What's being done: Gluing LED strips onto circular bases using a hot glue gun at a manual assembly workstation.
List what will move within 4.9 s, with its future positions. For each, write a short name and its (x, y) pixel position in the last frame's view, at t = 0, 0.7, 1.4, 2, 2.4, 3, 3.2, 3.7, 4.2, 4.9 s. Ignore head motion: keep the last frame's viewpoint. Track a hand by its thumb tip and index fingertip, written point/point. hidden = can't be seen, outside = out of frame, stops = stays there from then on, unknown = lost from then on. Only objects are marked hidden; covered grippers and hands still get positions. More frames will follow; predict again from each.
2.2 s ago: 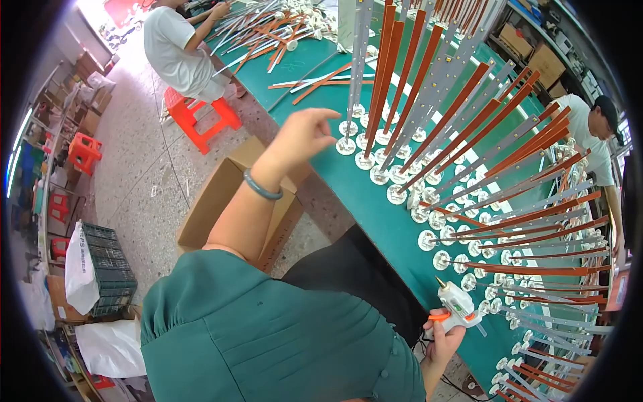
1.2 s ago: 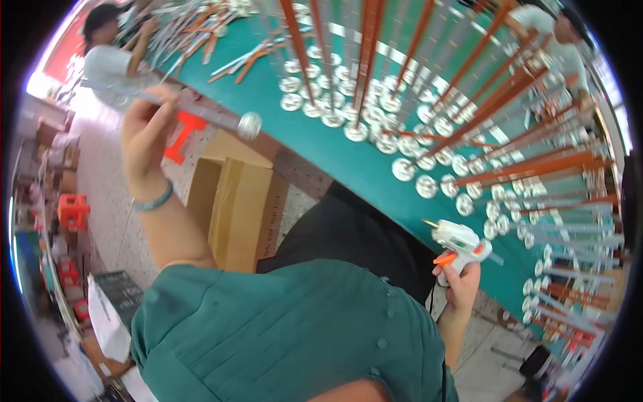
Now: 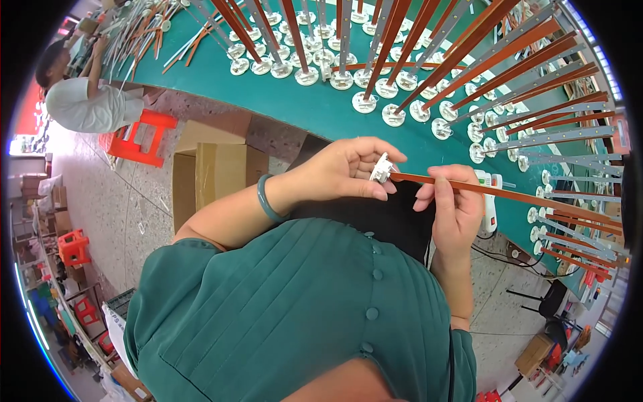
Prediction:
white hot glue gun with orange trigger: (487, 188) (487, 188) (487, 188) (487, 188) (487, 188) (487, 188) (487, 188) (487, 188) (487, 188) (465, 190)
orange-backed LED strip on round white base: (497, 192) (501, 196) (503, 196) (511, 179) (507, 174) (500, 166) (501, 161) (498, 157) (442, 65) (444, 114)
left hand: (381, 202)/(403, 157) (386, 199)/(401, 162) (397, 191)/(408, 161) (396, 191)/(412, 177) (393, 184)/(410, 178) (391, 181)/(403, 183) (388, 186)/(401, 183) (394, 192)/(402, 178) (381, 141)/(382, 139) (381, 139)/(381, 133)
right hand: (440, 177)/(431, 170) (414, 180)/(423, 176) (420, 176)/(431, 171) (426, 177)/(429, 171) (423, 176)/(424, 169) (419, 176)/(423, 170) (417, 175)/(421, 170) (412, 175)/(416, 167) (484, 209)/(503, 197) (442, 211)/(447, 194)

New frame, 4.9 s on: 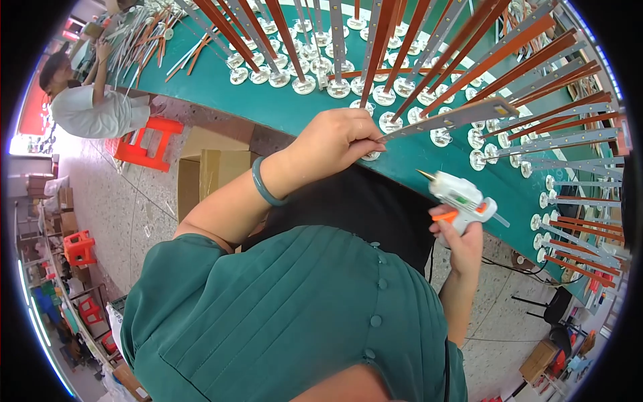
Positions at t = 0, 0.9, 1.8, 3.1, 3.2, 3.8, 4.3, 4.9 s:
white hot glue gun with orange trigger: (463, 199) (423, 179) (441, 185) (434, 180) (454, 185) (489, 190) stops
orange-backed LED strip on round white base: (439, 122) (442, 77) (412, 54) (426, 78) (429, 87) (431, 80) hidden (587, 259)
left hand: (377, 148)/(377, 142) (380, 144)/(377, 140) (374, 140)/(386, 128) (372, 144)/(382, 138) (371, 146)/(382, 139) (377, 150)/(397, 140) (437, 203)/(491, 156) (382, 153)/(410, 102)
right hand: (441, 220)/(447, 202) (407, 199)/(413, 195) (429, 204)/(426, 198) (423, 198)/(425, 190) (442, 202)/(444, 194) (491, 200)/(499, 197) (518, 222)/(523, 219) (554, 235)/(558, 233)

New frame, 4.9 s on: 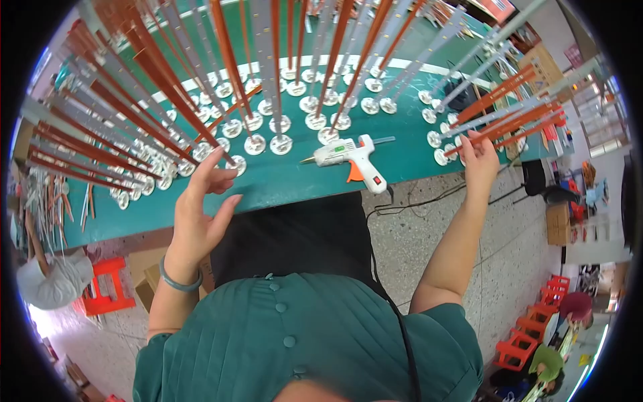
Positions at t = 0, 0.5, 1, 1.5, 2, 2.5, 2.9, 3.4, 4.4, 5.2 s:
white hot glue gun with orange trigger: (352, 156) (352, 156) (352, 156) (352, 156) (352, 156) (369, 149) (341, 177) (264, 201) (253, 199) (257, 198)
orange-backed LED strip on round white base: (502, 131) (492, 143) (492, 143) (492, 143) (492, 143) hidden hidden hidden hidden hidden
orange-backed LED strip on round white base: hidden (65, 215) (92, 178) (83, 164) (49, 284) (89, 225) (169, 147) (165, 149) (173, 137) (192, 126)
left hand: (233, 198)/(219, 148) (120, 195)/(115, 187) (91, 190)/(92, 193) (82, 176)/(85, 173) unknown
right hand: (465, 137)/(470, 132) (426, 162)/(429, 158) (400, 165)/(403, 162) (391, 178)/(393, 176) (387, 175)/(392, 170) (385, 176)/(390, 159) (348, 202)/(343, 188) (275, 222)/(271, 210) (264, 218)/(266, 210) (271, 215)/(268, 210)

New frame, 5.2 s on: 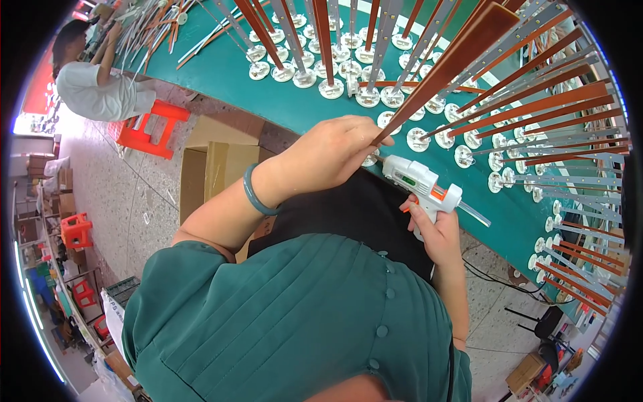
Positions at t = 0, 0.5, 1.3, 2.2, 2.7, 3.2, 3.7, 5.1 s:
white hot glue gun with orange trigger: (424, 187) (425, 181) (466, 189) (468, 190) (468, 193) (455, 197) (447, 198) (420, 174)
orange-backed LED strip on round white base: (439, 80) (442, 86) (206, 1) (213, 11) stops
orange-backed LED strip on round white base: hidden hidden (203, 38) (209, 16) (170, 24) (138, 88) (380, 52) (333, 56)
left hand: (372, 148)/(385, 142) (368, 149)/(385, 142) (226, 25)/(227, 19) (200, 23)/(201, 23) (176, 37)/(183, 19) (151, 95)/(156, 84) (370, 117)/(366, 105) (356, 136)/(362, 131)
right hand: (413, 206)/(409, 197) (417, 199)/(412, 197) (459, 211)/(451, 201) (459, 213)/(451, 200) (456, 214)/(449, 199) (440, 220)/(437, 203) (435, 217)/(431, 202) (411, 196)/(407, 188)

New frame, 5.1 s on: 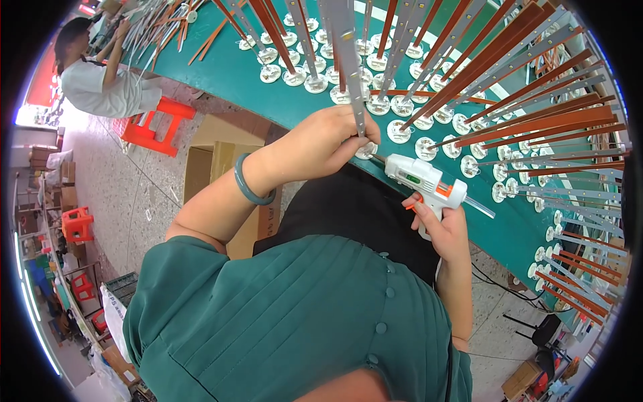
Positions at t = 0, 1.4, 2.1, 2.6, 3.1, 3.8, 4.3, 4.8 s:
white hot glue gun with orange trigger: (427, 183) (420, 181) (454, 189) (457, 194) (458, 194) (456, 194) (454, 193) (451, 193)
orange-backed LED strip on round white base: (350, 65) (437, 83) (209, 32) (225, 23) stops
orange-backed LED strip on round white base: (210, 39) (210, 39) (210, 39) (210, 39) (210, 39) (152, 17) (146, 92) (379, 71)
left hand: (366, 144)/(373, 140) (368, 149)/(379, 148) (232, 49)/(234, 40) (239, 41)/(241, 32) (220, 43)/(218, 29) (160, 25)/(169, 9) (153, 70)/(160, 50) (358, 131)/(363, 117)
right hand: (417, 204)/(413, 196) (410, 202)/(411, 198) (436, 213)/(435, 195) (438, 217)/(438, 195) (439, 216)/(439, 199) (437, 218)/(437, 197) (434, 215)/(436, 197) (432, 215)/(432, 198)

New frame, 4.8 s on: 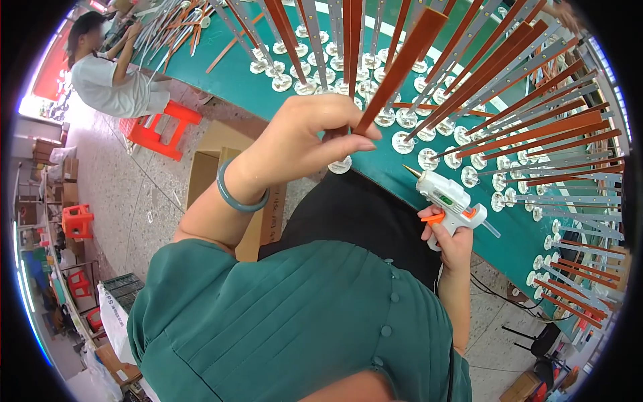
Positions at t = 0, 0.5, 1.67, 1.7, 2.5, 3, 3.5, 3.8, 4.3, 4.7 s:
white hot glue gun with orange trigger: (451, 202) (420, 197) (423, 192) (424, 193) (417, 183) (421, 182) (445, 190) (452, 195) (455, 194) (458, 193)
orange-backed LED strip on round white base: (389, 85) (418, 79) (313, 81) (328, 82) (430, 94) (430, 99) (185, 46) (256, 8) (260, 11) hidden
left hand: (366, 140)/(371, 127) (369, 152)/(369, 145) (364, 151)/(373, 147) (366, 151)/(376, 147) (367, 152)/(384, 146) (366, 151)/(383, 147) (216, 55)/(219, 44) (258, 18)/(261, 11) (268, 20)/(268, 15) (246, 27)/(241, 19)
right hand: (433, 224)/(433, 207) (409, 217)/(409, 206) (410, 212)/(409, 202) (411, 213)/(410, 203) (407, 204)/(407, 200) (410, 201)/(410, 198) (433, 214)/(428, 201) (439, 216)/(437, 203) (442, 216)/(437, 199) (445, 215)/(442, 205)

